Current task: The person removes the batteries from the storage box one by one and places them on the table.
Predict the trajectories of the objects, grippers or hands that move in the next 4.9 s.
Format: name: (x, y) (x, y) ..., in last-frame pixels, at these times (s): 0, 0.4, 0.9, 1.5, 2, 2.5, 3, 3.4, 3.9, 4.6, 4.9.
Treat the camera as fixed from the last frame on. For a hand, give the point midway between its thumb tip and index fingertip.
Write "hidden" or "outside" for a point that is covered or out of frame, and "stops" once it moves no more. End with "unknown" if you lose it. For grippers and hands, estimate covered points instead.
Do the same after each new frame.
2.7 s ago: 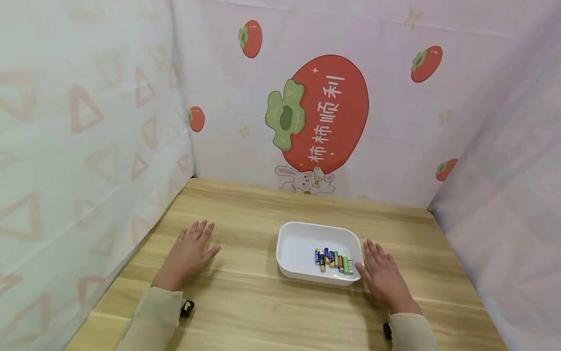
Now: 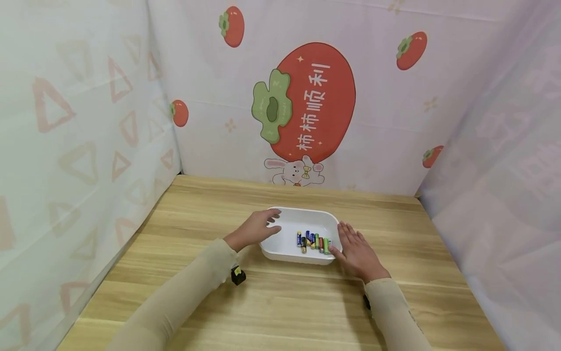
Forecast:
blue and gold battery: (299, 239) (299, 239) (299, 239) (299, 239) (296, 241) (298, 243) (297, 241) (297, 239) (299, 230) (295, 221) (289, 217)
left hand: (281, 221) (287, 220) (292, 228) (298, 239) (300, 240) (299, 243) (299, 243) (302, 240) (305, 229) (300, 219) (293, 216)

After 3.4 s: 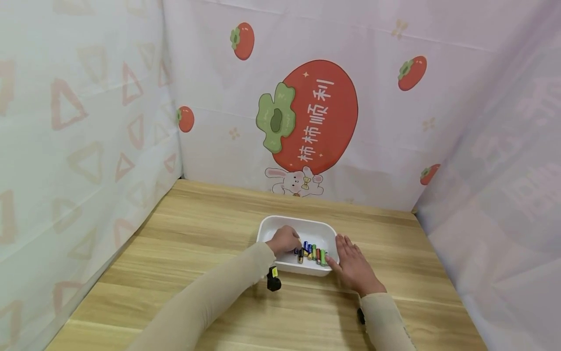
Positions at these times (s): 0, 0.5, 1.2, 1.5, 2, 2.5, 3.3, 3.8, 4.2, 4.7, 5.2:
blue and gold battery: (297, 249) (299, 240) (296, 231) (290, 227) (279, 225) (260, 222) (241, 231) (239, 236) stops
left hand: (300, 249) (304, 239) (299, 228) (293, 225) (282, 223) (262, 220) (242, 227) (240, 232) stops

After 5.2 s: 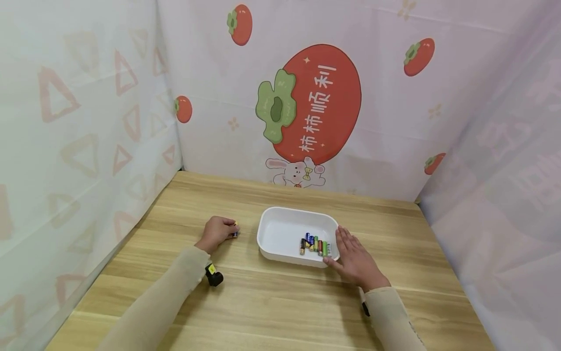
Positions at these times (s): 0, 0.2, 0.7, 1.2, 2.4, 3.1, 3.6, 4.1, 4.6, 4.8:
left hand: (237, 227) (237, 228) (238, 229) (235, 222) (267, 218) (290, 227) (300, 236) (300, 240) (306, 245) (305, 247)

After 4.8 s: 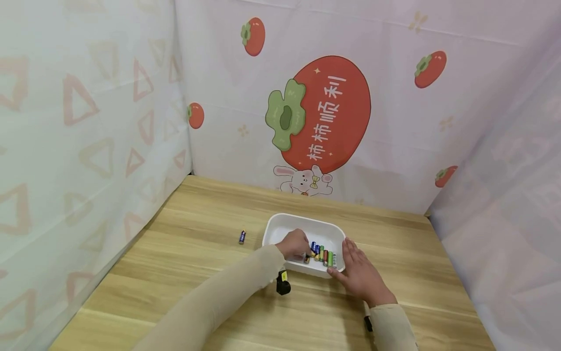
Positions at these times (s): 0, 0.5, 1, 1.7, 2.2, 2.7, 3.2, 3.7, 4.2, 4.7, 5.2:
black and copper battery: (307, 257) (306, 258) (306, 256) (312, 250) (305, 241) (295, 236) (282, 231) (271, 227) (263, 223) (253, 225) (242, 226)
left hand: (310, 256) (307, 258) (311, 257) (315, 249) (309, 241) (297, 236) (284, 231) (274, 225) (265, 221) (254, 222) (243, 223)

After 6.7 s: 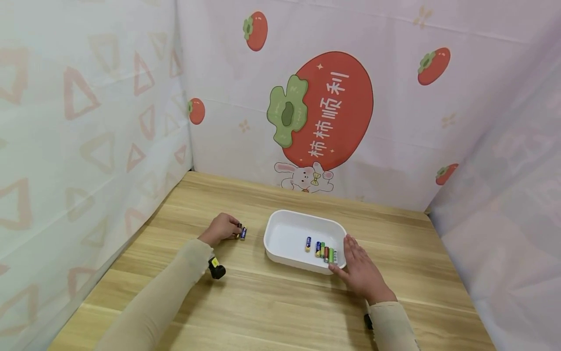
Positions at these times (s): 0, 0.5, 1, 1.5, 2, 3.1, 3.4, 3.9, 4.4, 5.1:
left hand: (240, 229) (239, 228) (239, 228) (238, 223) (251, 216) (282, 215) (289, 220) (298, 226) (305, 235) (307, 242)

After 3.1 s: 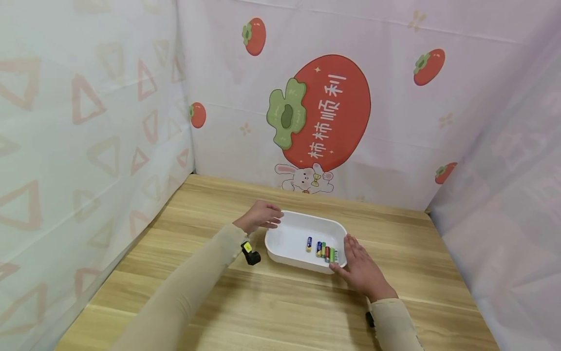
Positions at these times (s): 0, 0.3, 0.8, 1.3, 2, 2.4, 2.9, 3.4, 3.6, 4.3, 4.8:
left hand: (282, 215) (289, 220) (298, 226) (305, 235) (307, 241) (308, 241) (316, 246) (319, 250) (320, 251) (320, 249) (320, 245)

